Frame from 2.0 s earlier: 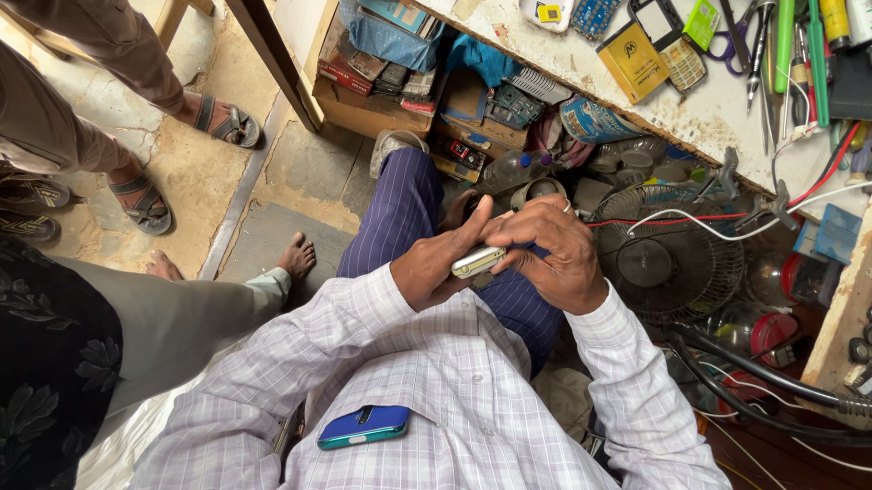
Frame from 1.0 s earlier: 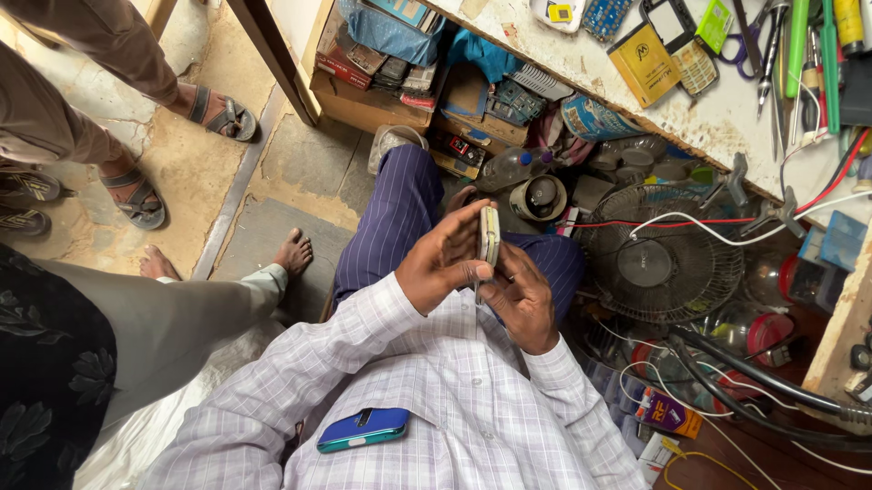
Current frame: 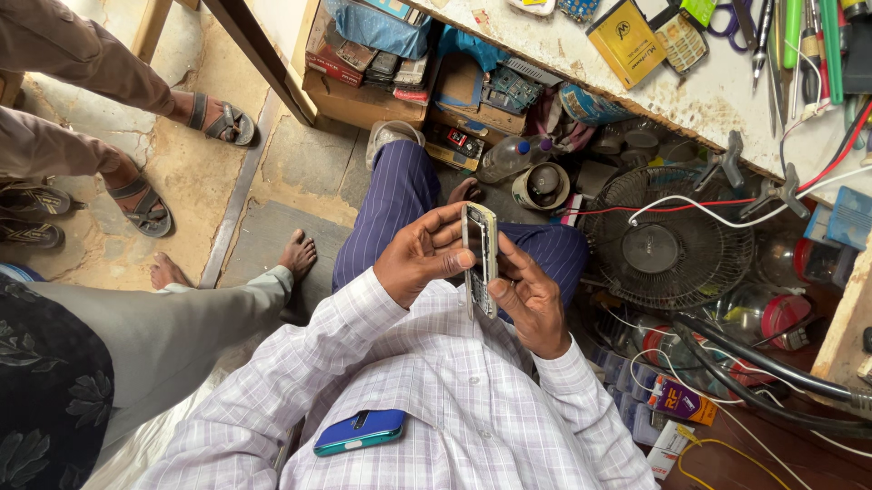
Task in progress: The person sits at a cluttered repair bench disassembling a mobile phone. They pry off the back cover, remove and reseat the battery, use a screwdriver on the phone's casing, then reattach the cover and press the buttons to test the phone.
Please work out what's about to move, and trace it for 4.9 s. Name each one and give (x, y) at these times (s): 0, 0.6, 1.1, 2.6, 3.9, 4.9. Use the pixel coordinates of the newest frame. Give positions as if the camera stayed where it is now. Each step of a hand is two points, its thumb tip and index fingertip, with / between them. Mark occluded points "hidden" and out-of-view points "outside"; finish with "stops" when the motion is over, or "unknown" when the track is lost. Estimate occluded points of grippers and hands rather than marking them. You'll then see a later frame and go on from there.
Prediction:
white keypad phone body: (484, 259) (499, 262) (514, 269) (486, 291) stops
phone front cover with clear window: (469, 261) (472, 271) (458, 272) (437, 230) stops
left hand: (466, 256)/(470, 207) (466, 261)/(478, 211) (434, 254)/(469, 216) (470, 247)/(457, 169) (467, 245)/(457, 193) (456, 233)/(456, 187)
right hand: (495, 284)/(498, 237) (528, 279)/(520, 233) (548, 276)/(525, 243) (520, 290)/(491, 255) stops

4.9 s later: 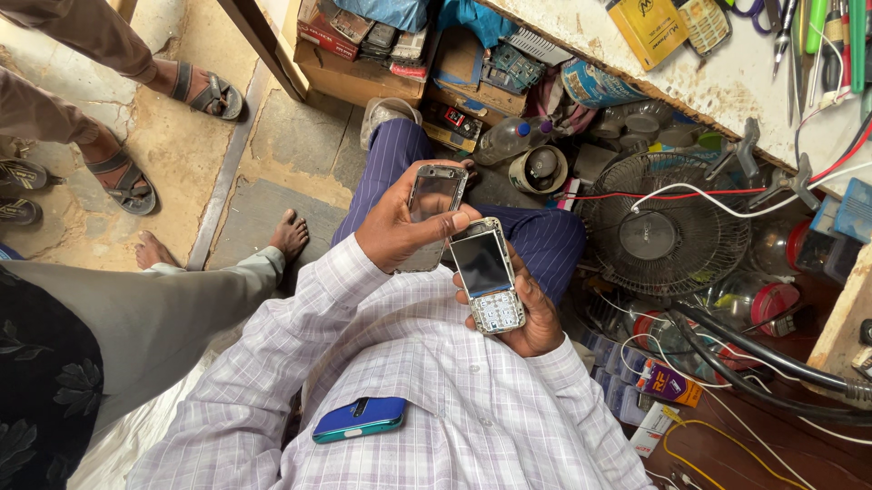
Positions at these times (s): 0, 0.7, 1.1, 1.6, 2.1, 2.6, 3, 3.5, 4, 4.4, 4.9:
white keypad phone body: (488, 275) (488, 274) (483, 243) (476, 248) (467, 252) (475, 240) (483, 241) (498, 244) (497, 245) (496, 251) (503, 259)
phone front cover with clear window: (432, 215) (432, 216) (429, 241) (446, 253) (457, 258) (468, 243) (476, 243) (490, 247) (489, 248) (488, 253) (490, 259)
left hand: (459, 219)/(459, 170) (452, 208)/(458, 172) (396, 181)/(460, 204) (423, 205)/(463, 204) (436, 225)/(461, 213) (459, 231)/(475, 200) (465, 241)/(489, 197) (486, 271)/(499, 201) (486, 272)/(497, 205) (485, 268)/(497, 206) (479, 241)/(499, 207)
right hand: (523, 279)/(492, 240) (524, 278)/(492, 234) (513, 254)/(498, 209) (496, 264)/(492, 222) (474, 276)/(480, 230) (467, 285)/(481, 234) (474, 291)/(491, 242) (490, 295)/(509, 245) (492, 299)/(508, 249) (492, 298)/(505, 245) (508, 291)/(521, 230)

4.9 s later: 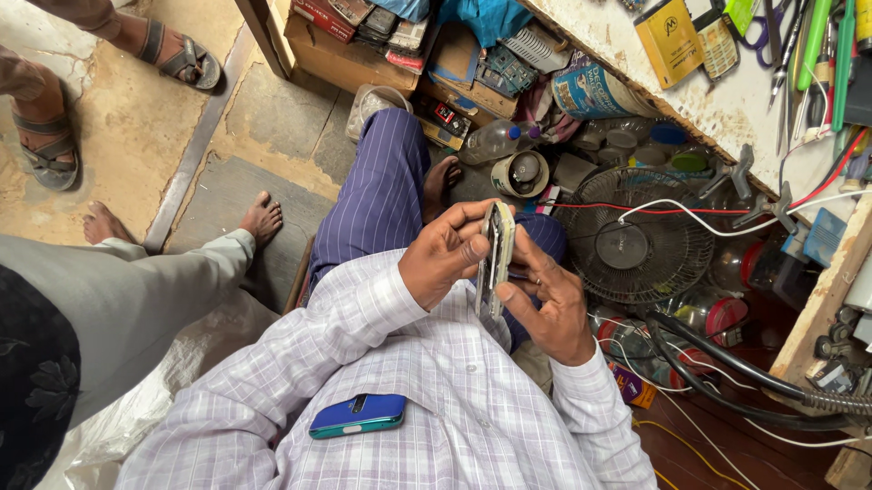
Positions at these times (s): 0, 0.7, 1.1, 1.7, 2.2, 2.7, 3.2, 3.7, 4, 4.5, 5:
white keypad phone body: (499, 259) (506, 256) (500, 253) (494, 250) (504, 246) (499, 246) (497, 251) (507, 253) (519, 257) (523, 259) (527, 260)
phone front cover with clear window: (486, 257) (491, 256) (483, 255) (485, 252) (495, 249) (493, 249) (489, 254) (495, 256) (496, 258) (493, 261) (468, 254)
left hand: (479, 239)/(496, 206) (480, 237)/(497, 203) (464, 240)/(495, 200) (470, 248)/(499, 199) (499, 272)/(505, 200) (489, 268)/(501, 196) (488, 270)/(502, 202) (498, 262)/(503, 189) (494, 252)/(506, 194) (488, 256)/(508, 196) (445, 237)/(488, 188)
right hand: (502, 291)/(519, 231) (508, 289)/(552, 220) (495, 292)/(564, 221) (488, 296)/(530, 235) (493, 299)/(512, 248) (495, 289)/(510, 241) (492, 296)/(506, 246) (508, 287)/(531, 223) (532, 280)/(549, 215) (551, 278)/(558, 215) (560, 272)/(554, 213)

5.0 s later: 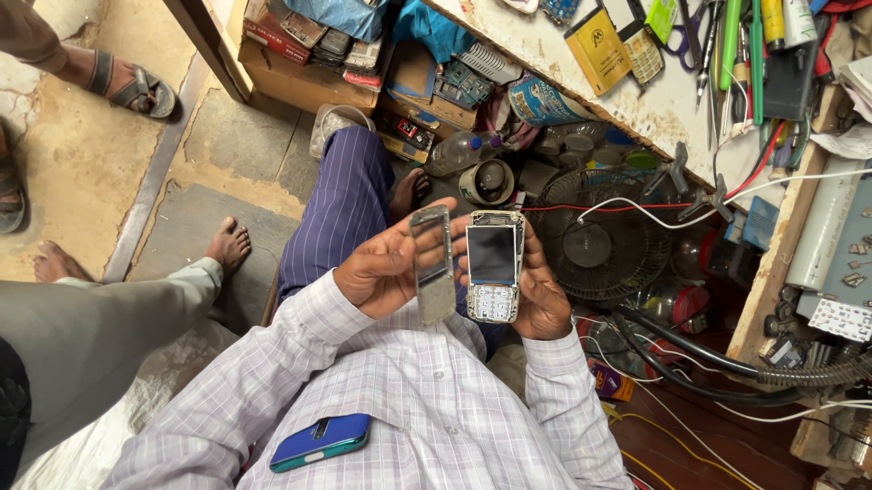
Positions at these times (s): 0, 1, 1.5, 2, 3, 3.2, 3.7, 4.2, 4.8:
white keypad phone body: (493, 267) (465, 277) (460, 274) (454, 274) (447, 277) (447, 276) (445, 278) (442, 286) (442, 286)
phone front cover with clear window: (433, 265) (410, 253) (403, 253) (401, 252) (394, 256) stops
left hand: (408, 252)/(449, 200) (436, 244)/(433, 188) (430, 242)/(427, 191) (427, 240)/(425, 192) (421, 241)/(422, 199) (422, 241)/(424, 200) (420, 251)/(419, 201) (420, 251)/(423, 209) (422, 252)/(425, 209)
right hand: (525, 276)/(515, 219) (496, 282)/(479, 230) (491, 276)/(469, 229) (484, 277)/(464, 231) (463, 276)/(462, 232) (463, 272)/(462, 232) (462, 279)/(461, 234) (455, 288)/(471, 245) (456, 291)/(472, 249)

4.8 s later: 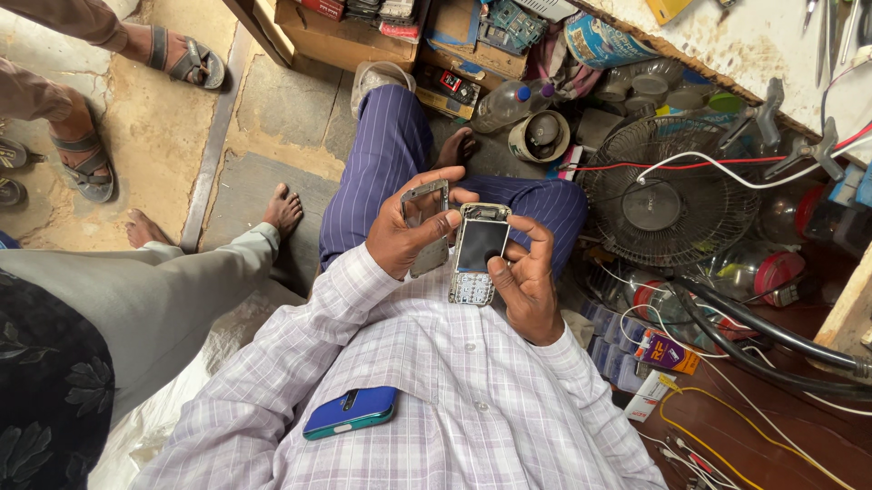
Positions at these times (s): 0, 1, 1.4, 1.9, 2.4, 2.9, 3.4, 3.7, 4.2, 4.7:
white keypad phone body: (478, 255) (487, 251) (488, 248) (502, 240) (527, 235) (542, 237) (544, 239) (544, 239) (532, 237) (495, 218)
phone front cover with clear window: (428, 229) (430, 226) (429, 219) (437, 221) (438, 219) (435, 213) (433, 211) (433, 206) (435, 206) (443, 220)
left hand: (455, 219)/(460, 173) (463, 222)/(460, 171) (456, 199)/(462, 167) (386, 152)/(466, 160) (389, 148)/(468, 159) (381, 149)/(451, 143) (380, 145)/(459, 153) (377, 143)/(455, 145) (383, 147)/(457, 146) (395, 171)/(465, 164)
right hand: (492, 260)/(510, 214) (494, 238)/(499, 215) (496, 231)/(496, 209) (514, 221)/(508, 197) (544, 212)/(539, 193) (561, 214)/(556, 197) (562, 215)/(557, 200) (561, 216)/(555, 199) (545, 214)/(542, 197) (490, 201)/(507, 173)

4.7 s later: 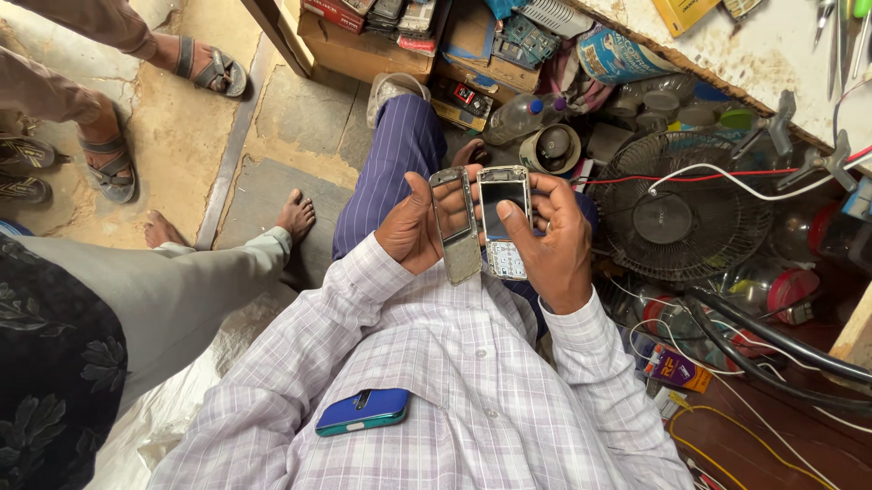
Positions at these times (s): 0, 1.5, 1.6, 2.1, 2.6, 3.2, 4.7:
white keypad phone body: (507, 223) (485, 221) (484, 220) (472, 219) (481, 213) (529, 217) (531, 233)
phone front cover with clear window: (455, 225) (471, 232) (470, 232) (464, 223) (474, 216) (521, 218) (524, 234)
left hand: (410, 175)/(478, 171) (453, 202)/(467, 179) (456, 204)/(465, 179) (445, 207)/(469, 170) (469, 218)/(482, 168) (532, 266)/(532, 170) (536, 267)/(524, 177)
right hand: (503, 206)/(520, 180) (475, 209)/(499, 179) (471, 211)/(493, 179) (473, 248)/(479, 195) (480, 260)/(490, 202) (530, 259)/(536, 227) (543, 262)/(537, 199)

